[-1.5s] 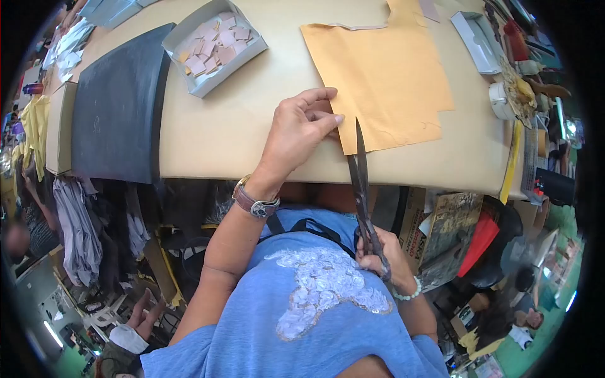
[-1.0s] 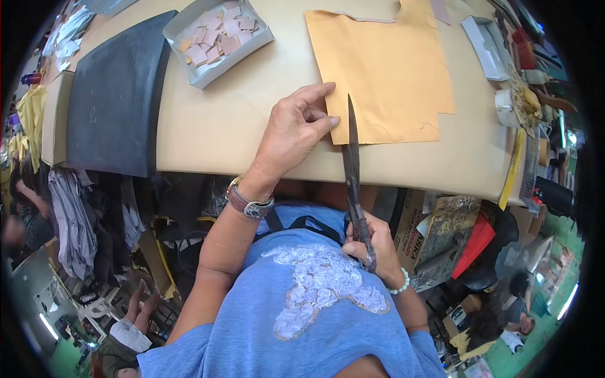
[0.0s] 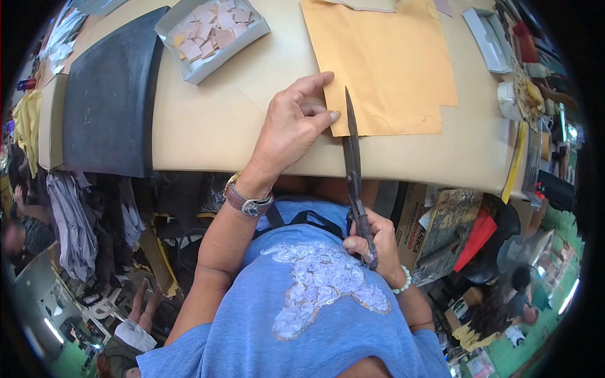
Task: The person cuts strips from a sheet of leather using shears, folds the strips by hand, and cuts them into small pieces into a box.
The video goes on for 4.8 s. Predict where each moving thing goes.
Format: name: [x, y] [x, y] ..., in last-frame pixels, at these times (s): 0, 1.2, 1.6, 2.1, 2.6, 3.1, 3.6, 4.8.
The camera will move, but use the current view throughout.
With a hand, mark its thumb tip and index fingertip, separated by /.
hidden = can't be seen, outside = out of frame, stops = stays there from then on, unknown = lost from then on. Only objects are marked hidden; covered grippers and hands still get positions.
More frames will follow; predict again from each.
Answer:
large black metal shears: [354, 178] [354, 160] [351, 155] [351, 158] [346, 133] [345, 136] [348, 115] [348, 104]
narrow leather strip, orange and pink: hidden [340, 120] [337, 116] [331, 109] [328, 88] [324, 85] [331, 81] [335, 78]
left hand: [334, 114]/[327, 81] [337, 105]/[328, 69] [333, 106]/[319, 65] [328, 68]/[317, 44] [324, 78]/[312, 44] [326, 53]/[311, 29] [325, 57]/[311, 28] [333, 67]/[314, 24]
right hand: [339, 243]/[357, 237] [338, 226]/[360, 224] [337, 214]/[357, 216] [333, 218]/[356, 221] [333, 200]/[356, 201] [331, 195]/[355, 204] [333, 182]/[357, 188] [327, 160]/[349, 169]

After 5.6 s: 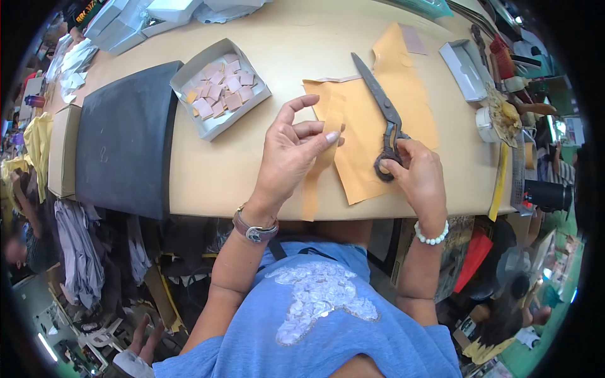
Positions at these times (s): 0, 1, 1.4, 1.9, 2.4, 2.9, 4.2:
large black metal shears: [390, 115] [373, 120] [373, 120] [373, 120] [373, 120] [373, 120] [385, 116]
narrow leather strip, orange and pink: [324, 154] [322, 177] [299, 173] [301, 176] [305, 178] [318, 178] [256, 167]
left hand: [334, 134]/[318, 101] [291, 175]/[289, 160] [287, 173]/[287, 153] [287, 172]/[287, 150] [292, 170]/[287, 146] [285, 168]/[271, 134] [264, 150]/[281, 160]
right hand: [384, 158]/[399, 154] [342, 159]/[344, 160] [301, 171]/[302, 171] [297, 168]/[307, 162] [300, 166]/[309, 158] [339, 201]/[348, 189] [390, 163]/[399, 148]

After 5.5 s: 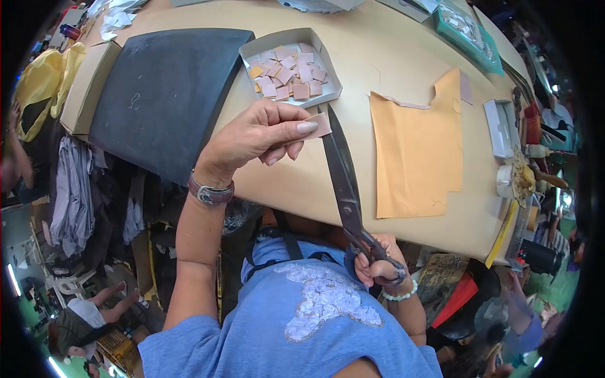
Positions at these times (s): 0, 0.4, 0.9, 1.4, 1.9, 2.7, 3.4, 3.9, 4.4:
large black metal shears: [349, 203] [363, 194] [341, 178] [312, 130] [306, 116] [313, 138] [319, 135] [308, 128] [306, 128]
narrow leather strip, orange and pink: [304, 130] [300, 118] [294, 103] [272, 70] [274, 69] [278, 72] stops
left hand: [311, 123]/[317, 133] [305, 107]/[311, 119] [292, 99]/[296, 111] [279, 61]/[279, 75] [281, 59]/[282, 72] [281, 65]/[283, 76] stops
right hand: [368, 272]/[366, 264] [350, 265]/[366, 251] [327, 245]/[354, 238] [302, 202]/[332, 198] [297, 186]/[329, 187] [300, 201]/[328, 207] [307, 203]/[332, 204] [295, 202]/[325, 198] [292, 199]/[322, 199]

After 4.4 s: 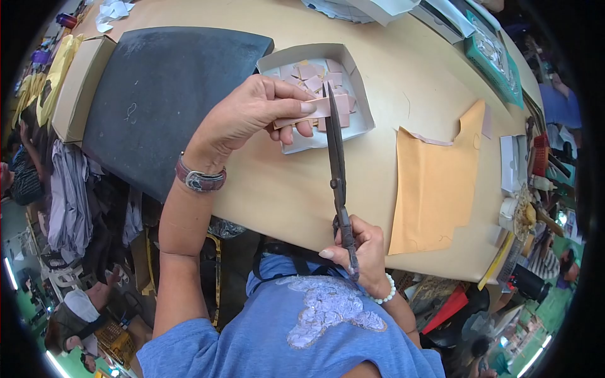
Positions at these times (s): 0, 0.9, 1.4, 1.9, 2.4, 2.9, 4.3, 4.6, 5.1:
large black metal shears: [338, 183] [340, 193] [345, 190] [335, 184] [334, 184] [334, 186] [334, 185] [333, 187] [333, 195]
right hand: [316, 251]/[343, 247] [319, 259]/[341, 252] [321, 256]/[346, 251] [313, 253]/[343, 248] [312, 254]/[341, 247] [312, 258]/[339, 248] [311, 250]/[338, 248] [313, 244]/[337, 250] [311, 267]/[339, 254]

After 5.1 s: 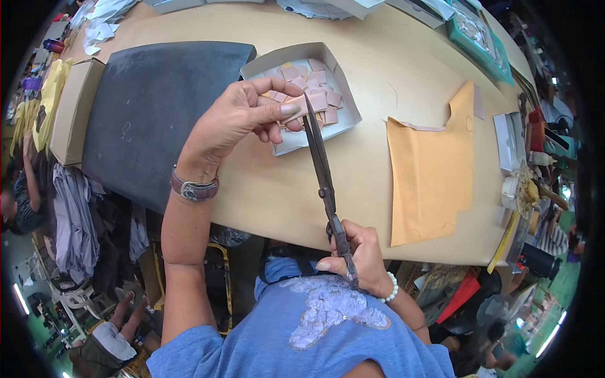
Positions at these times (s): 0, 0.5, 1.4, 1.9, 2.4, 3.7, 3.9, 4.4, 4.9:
large black metal shears: [326, 192] [330, 186] [319, 185] [318, 185] [348, 191] [403, 305] [402, 297] [396, 282] [429, 281]
yellow-orange leather sheet: [432, 173] [432, 173] [432, 173] [432, 173] [432, 173] [442, 191] [441, 194] [442, 188] [450, 189]
narrow leather strip, orange and pink: [295, 108] [300, 106] [301, 110] [293, 109] [260, 81] [167, 114] stops
left hand: [294, 104]/[298, 97] [286, 106]/[288, 113] [288, 112]/[291, 119] [285, 109]/[287, 116] [252, 83]/[260, 85] [408, 211]/[405, 199] [412, 210]/[411, 195] [408, 186]/[410, 159] [418, 173]/[412, 172]
right hand: [311, 264]/[338, 250] [315, 255]/[336, 249] [306, 259]/[337, 246] [304, 245]/[334, 245] [318, 241]/[343, 248] [391, 336]/[396, 331] [388, 331]/[387, 323] [378, 323]/[380, 313] [427, 313]/[403, 309]

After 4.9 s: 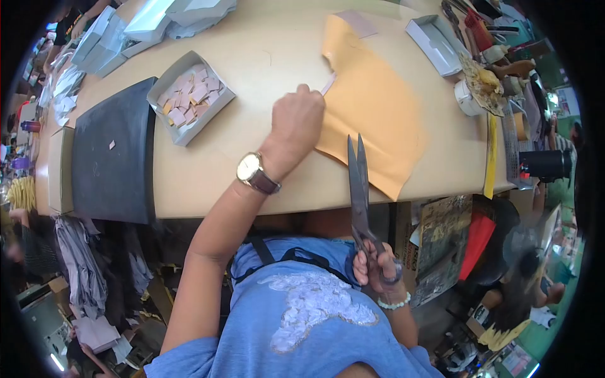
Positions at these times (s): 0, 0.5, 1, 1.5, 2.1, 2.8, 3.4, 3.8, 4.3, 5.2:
large black metal shears: [360, 212] [360, 214] [399, 104] stops
yellow-orange leather sheet: [371, 112] [361, 109] [362, 103] [357, 104] [357, 104] [361, 103] [361, 101] [365, 106] stops
left hand: [313, 107]/[306, 109] [303, 96]/[297, 110] [305, 123]/[297, 124] [287, 111]/[281, 114] [302, 95]/[296, 98] [310, 86]/[304, 86] [311, 79]/[303, 81] [313, 74]/[301, 77] [330, 90]/[336, 69] [305, 115]/[283, 79]
right hand: [386, 257]/[363, 262] [366, 243]/[358, 254] [390, 134]/[402, 132] [323, 148]/[325, 124] [324, 148]/[326, 124] [323, 150]/[325, 124] [321, 90]/[326, 71] [322, 89]/[327, 70] [321, 93]/[328, 72] [317, 99]/[328, 78]

